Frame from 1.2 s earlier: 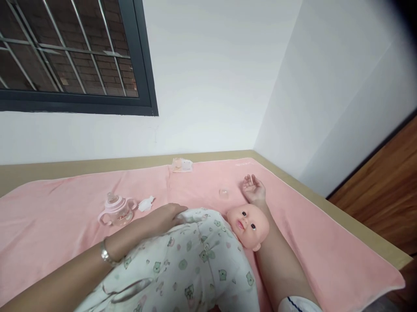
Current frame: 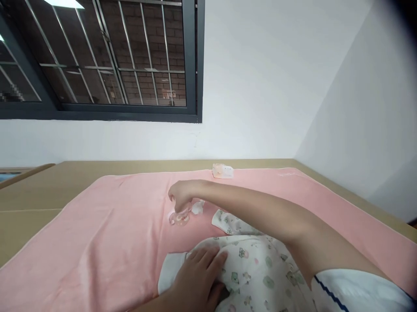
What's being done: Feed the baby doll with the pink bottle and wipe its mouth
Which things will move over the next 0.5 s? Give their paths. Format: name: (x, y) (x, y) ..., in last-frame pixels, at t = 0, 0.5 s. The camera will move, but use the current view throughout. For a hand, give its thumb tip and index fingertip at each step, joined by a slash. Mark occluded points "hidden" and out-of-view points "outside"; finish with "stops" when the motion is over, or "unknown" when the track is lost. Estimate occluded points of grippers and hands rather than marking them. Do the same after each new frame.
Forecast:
pink baby bottle with handles: (179, 215) (239, 190)
right hand: (178, 209)/(175, 204) (244, 186)/(241, 185)

